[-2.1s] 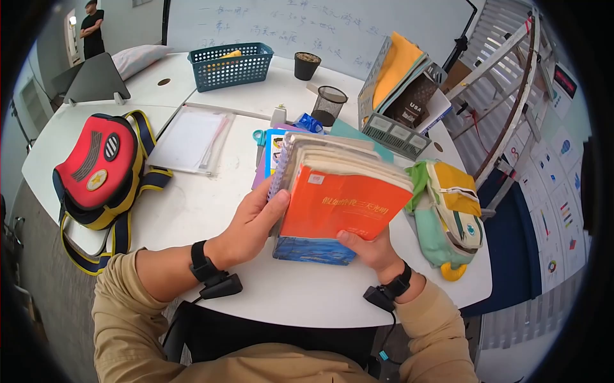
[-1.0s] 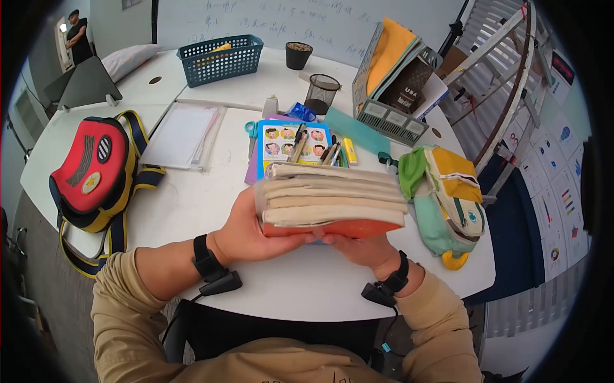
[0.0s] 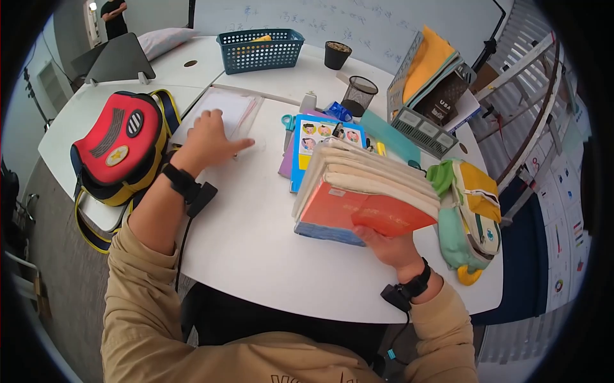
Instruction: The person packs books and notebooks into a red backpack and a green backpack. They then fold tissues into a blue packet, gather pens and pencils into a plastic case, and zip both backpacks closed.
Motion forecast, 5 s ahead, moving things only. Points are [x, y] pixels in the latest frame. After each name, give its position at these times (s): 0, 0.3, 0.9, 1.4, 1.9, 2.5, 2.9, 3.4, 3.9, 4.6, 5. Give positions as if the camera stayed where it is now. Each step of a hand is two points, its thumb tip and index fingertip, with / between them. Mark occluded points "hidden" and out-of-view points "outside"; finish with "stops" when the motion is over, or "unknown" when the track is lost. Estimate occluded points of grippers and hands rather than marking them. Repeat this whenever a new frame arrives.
stack of books with orange cover: [363, 196] [366, 191] [367, 189] [369, 190] [371, 193] [373, 188] [373, 188] [373, 189] [372, 192] [365, 202] [365, 202]
translucent document folder: [224, 115] [219, 115] [219, 110] [233, 37] [347, 105] [317, 65] [236, 51] [268, 142] [285, 89] [390, 145] [387, 144]
left hand: [247, 135]/[219, 116] [238, 142]/[222, 133] [220, 131]/[219, 127] [219, 74]/[215, 63] [281, 132]/[291, 116] [259, 109]/[257, 92] [219, 104]/[206, 61] [247, 144]/[228, 118] [229, 86]/[239, 76] [341, 238]/[336, 165] [336, 236]/[332, 168]
right hand: [353, 230]/[356, 215] [360, 225]/[367, 201] [363, 221]/[369, 195] [361, 221]/[368, 191] [362, 221]/[370, 192] [362, 218]/[372, 188] unknown

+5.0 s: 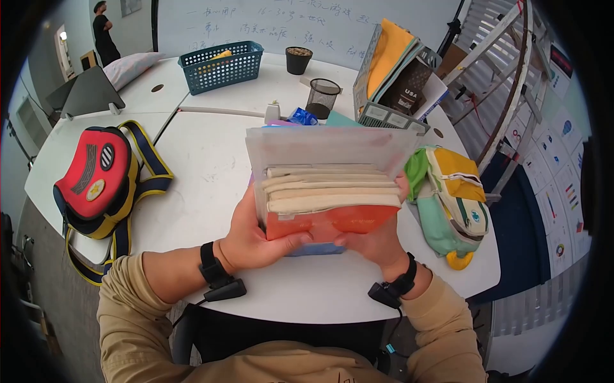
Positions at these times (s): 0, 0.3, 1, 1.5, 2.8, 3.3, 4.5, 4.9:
stack of books with orange cover: [331, 206] [329, 210] [322, 210] [319, 212] [313, 166] [320, 172] [138, 212] [137, 214]
translucent document folder: [331, 149] [329, 159] [321, 161] [323, 162] [238, 118] [251, 141] hidden hidden
red backpack: [97, 180] [97, 180] [97, 180] [97, 180] [97, 180] [90, 186] [76, 219] [87, 210]
left hand: [306, 244]/[292, 178] [308, 253]/[294, 182] [307, 252]/[304, 197] [299, 257]/[301, 200] [322, 216]/[307, 186] [106, 242]/[87, 196] [60, 209]/[53, 199] [80, 212]/[72, 202]
right hand: [326, 244]/[353, 181] [322, 250]/[337, 196] [324, 247]/[332, 196] [332, 256]/[329, 195] [350, 207]/[344, 179] [356, 192]/[342, 173] [144, 202]/[146, 201] [118, 201]/[119, 199]

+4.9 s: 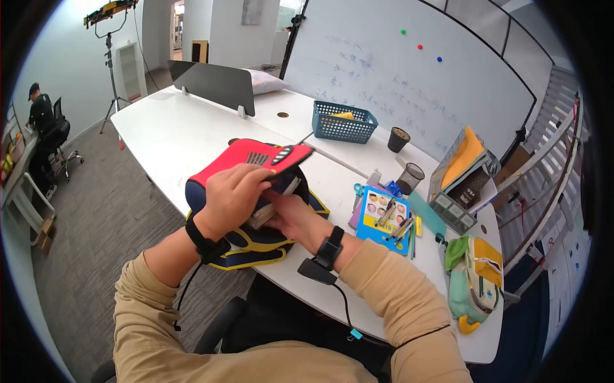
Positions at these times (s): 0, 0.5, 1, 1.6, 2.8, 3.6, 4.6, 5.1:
red backpack: [249, 182] [249, 184] [259, 190] [255, 174] stops
stack of books with blue cartoon cover: [384, 218] [384, 218] [384, 218] [384, 218] [409, 216] [427, 189] [419, 217] [413, 221]
bunch of pens and pencils: [398, 224] [398, 224] [398, 224] [398, 224] [415, 235] [415, 237] hidden hidden
left hand: [266, 182]/[269, 173] [255, 171]/[257, 162] [294, 241]/[302, 219] [309, 220]/[331, 195] [373, 232]/[360, 201] [377, 189]/[374, 179] [369, 189]/[381, 202] [378, 212]/[388, 209]
right hand: [263, 188]/[258, 187] [271, 204]/[289, 203] [332, 215]/[334, 207] [421, 232]/[420, 227] [422, 236]/[423, 224] [424, 233]/[435, 219] [414, 240]/[416, 225] [408, 242]/[410, 228]

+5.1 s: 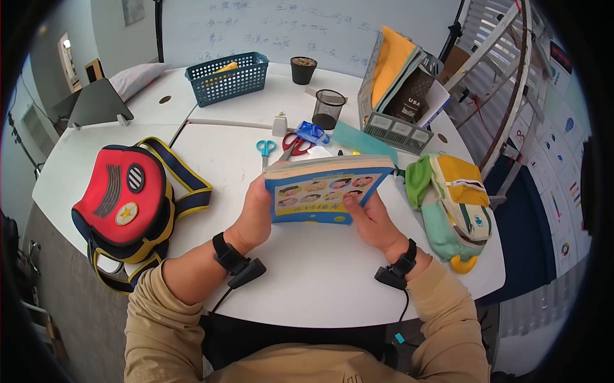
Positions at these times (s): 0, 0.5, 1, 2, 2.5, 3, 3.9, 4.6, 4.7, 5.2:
red backpack: [124, 201] [124, 201] [124, 201] [124, 201] [124, 201] [124, 201] [111, 203] [117, 198] [116, 199] [103, 204]
stack of books with blue cartoon cover: [321, 191] [320, 190] [323, 192] [309, 167] [308, 169] [302, 191] [295, 225] [290, 230] [282, 230] [173, 227]
left hand: [268, 188]/[295, 168] [307, 186]/[306, 173] [312, 198]/[311, 180] [298, 170]/[293, 155] [295, 168]/[291, 156] [256, 186]/[254, 177] [123, 234]/[109, 190] [130, 235]/[129, 200] [135, 231]/[129, 193] [93, 207]/[94, 195]
right hand: [345, 201]/[342, 178] [331, 227]/[327, 201] [329, 230]/[327, 198] [333, 211]/[324, 193] [330, 217]/[320, 196] [338, 216]/[323, 201] [337, 228]/[322, 214] [336, 229]/[318, 215] [334, 228]/[315, 213] [221, 212]/[209, 215]

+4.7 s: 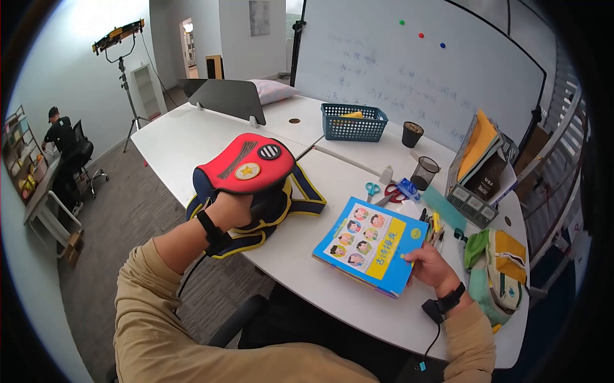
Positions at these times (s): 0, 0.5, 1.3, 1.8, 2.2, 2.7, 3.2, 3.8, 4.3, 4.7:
red backpack: [244, 178] [234, 176] [227, 174] [242, 178] stops
stack of books with blue cartoon cover: [371, 246] [307, 211] [278, 185] hidden hidden hidden hidden hidden hidden hidden
white folded tissues: [409, 211] [409, 211] [409, 211] [409, 211] [409, 211] [409, 211] [409, 211] [408, 215] [410, 227] [410, 221]
left hand: [255, 206]/[265, 178] [238, 173]/[240, 165] [236, 164]/[244, 166] [254, 203]/[259, 181] [255, 202]/[261, 177] [297, 216]/[299, 196] [401, 235]/[408, 213] [404, 225]/[407, 208] [408, 233]/[417, 218] [403, 225]/[413, 215]
right hand: [407, 254]/[396, 243] [348, 212]/[335, 212] [294, 185]/[286, 184] [246, 185]/[240, 185] [273, 205]/[275, 195] [379, 228]/[383, 222] [443, 239]/[452, 235] [435, 247]/[449, 234] [432, 246]/[439, 233] [429, 249]/[432, 239]

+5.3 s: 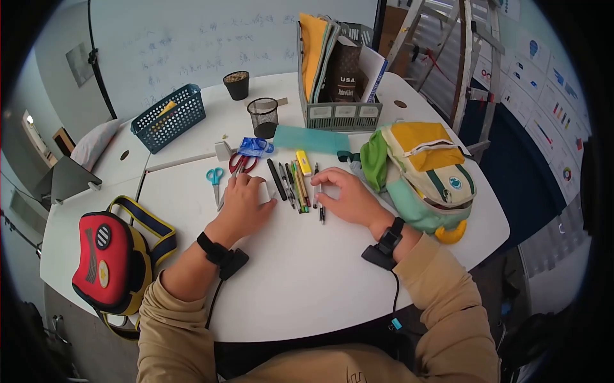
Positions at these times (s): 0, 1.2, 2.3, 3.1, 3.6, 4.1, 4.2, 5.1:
white folded tissues: [265, 192] [266, 221] [261, 218] [260, 224] stops
blue tissue packet: [255, 147] [255, 147] [255, 147] [255, 147] [255, 147] [232, 146] [217, 168] [247, 215]
left hand: [270, 204]/[261, 181] [254, 238]/[240, 202] [232, 222]/[235, 196] [240, 216]/[238, 201] [236, 205]/[221, 185] [226, 200]/[202, 180] [224, 199]/[187, 173] [260, 227]/[244, 189]
right hand: [319, 196]/[316, 184] [312, 203]/[308, 193] [312, 201]/[307, 194] [314, 193]/[309, 185] [267, 171]/[269, 158] [242, 160]/[240, 141] [236, 176]/[228, 156] [257, 223]/[256, 189]

